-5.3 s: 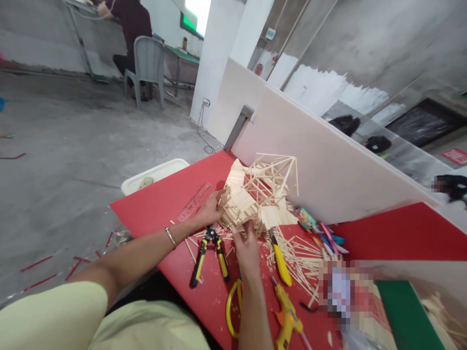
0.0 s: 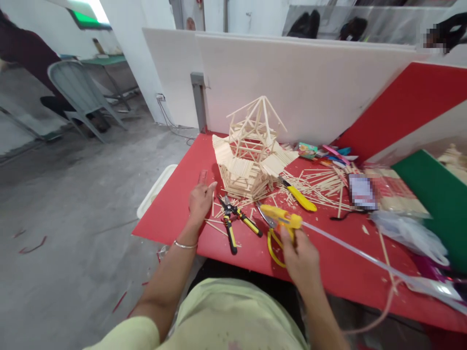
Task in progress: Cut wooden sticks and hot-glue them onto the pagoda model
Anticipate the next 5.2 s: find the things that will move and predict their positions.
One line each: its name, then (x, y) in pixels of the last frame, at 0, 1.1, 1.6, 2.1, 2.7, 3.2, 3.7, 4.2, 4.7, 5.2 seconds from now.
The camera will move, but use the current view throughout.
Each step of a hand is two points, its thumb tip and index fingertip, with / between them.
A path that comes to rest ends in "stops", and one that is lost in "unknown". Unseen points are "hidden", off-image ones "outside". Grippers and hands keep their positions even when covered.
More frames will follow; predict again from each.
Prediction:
yellow hot glue gun: (285, 220) (305, 226) (305, 220) (311, 226) stops
black and yellow cutting pliers: (232, 216) (232, 216) (232, 216) (232, 216) (232, 216) (232, 216) (232, 216) (226, 204) (213, 197) (225, 211)
clear plastic ruler: hidden (203, 189) (203, 189) (203, 189) (203, 189) (203, 189) (206, 175) (199, 181) stops
right hand: (287, 233)/(287, 233) (312, 234)/(311, 240) (314, 230)/(312, 215) (245, 215)/(248, 191) (284, 246)/(281, 226) (281, 249)/(277, 228) (279, 248)/(277, 228) (278, 249)/(276, 229) stops

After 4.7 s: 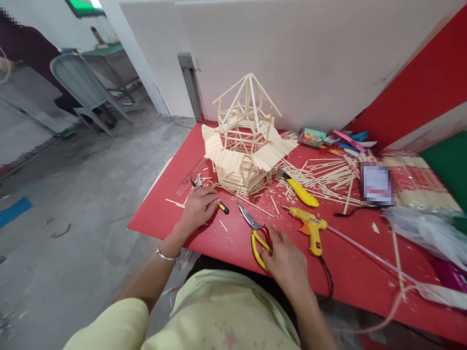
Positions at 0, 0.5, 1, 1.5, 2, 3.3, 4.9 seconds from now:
black and yellow cutting pliers: (203, 193) (217, 207) (199, 192) stops
left hand: (218, 201)/(220, 198) (221, 192)/(223, 190) (221, 191)/(223, 192) (239, 193)/(238, 189) (243, 176)/(241, 178) (226, 198)/(226, 201) (246, 200)/(247, 209)
right hand: (272, 248)/(269, 227) (271, 248)/(267, 227) (268, 242)/(261, 220) (266, 241)/(261, 220) (258, 228)/(259, 220) (262, 220)/(264, 219) (247, 196)/(244, 198)

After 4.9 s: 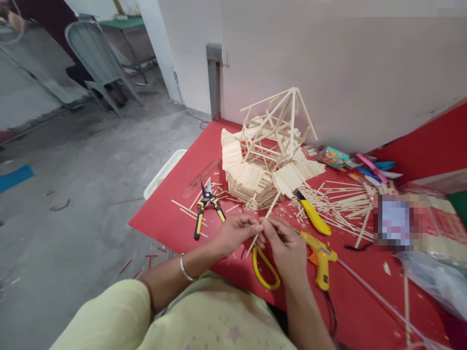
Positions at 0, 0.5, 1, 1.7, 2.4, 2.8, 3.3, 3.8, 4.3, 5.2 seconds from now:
long wooden stick: (263, 224) (257, 209) (251, 208) (249, 208) (248, 208) (248, 208) (248, 208) (250, 207) (249, 214) (193, 201)
right hand: (266, 222)/(260, 221) (259, 200)/(254, 204) (255, 199)/(251, 203) (254, 199)/(249, 203) (253, 198)/(248, 203) (253, 199)/(248, 203) (253, 199)/(248, 204) (253, 201)/(247, 204) (243, 237)/(236, 232) (207, 223)/(218, 208)

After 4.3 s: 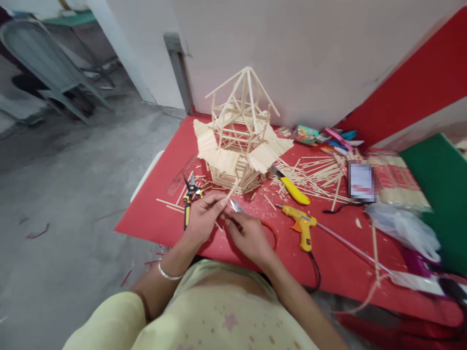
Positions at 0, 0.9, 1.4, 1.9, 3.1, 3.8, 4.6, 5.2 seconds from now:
black and yellow cutting pliers: (191, 193) (197, 195) (220, 234) (246, 232) (245, 230) (248, 234) (234, 244) (219, 216)
long wooden stick: (228, 195) (173, 193) (193, 195) (231, 204) (235, 211) (229, 208) (212, 197) (207, 191)
left hand: (227, 200)/(229, 199) (171, 201)/(176, 198) (191, 202)/(196, 201) (227, 212)/(232, 212) (231, 217)/(226, 228) (230, 212)/(228, 220) (227, 208)/(228, 187) (210, 196)/(212, 192)
right hand: (227, 218)/(220, 215) (193, 213)/(202, 197) (233, 261)/(208, 257) (251, 259)/(251, 221) (249, 247)/(247, 219) (255, 255)/(249, 222) (250, 281)/(224, 254) (218, 225)/(230, 204)

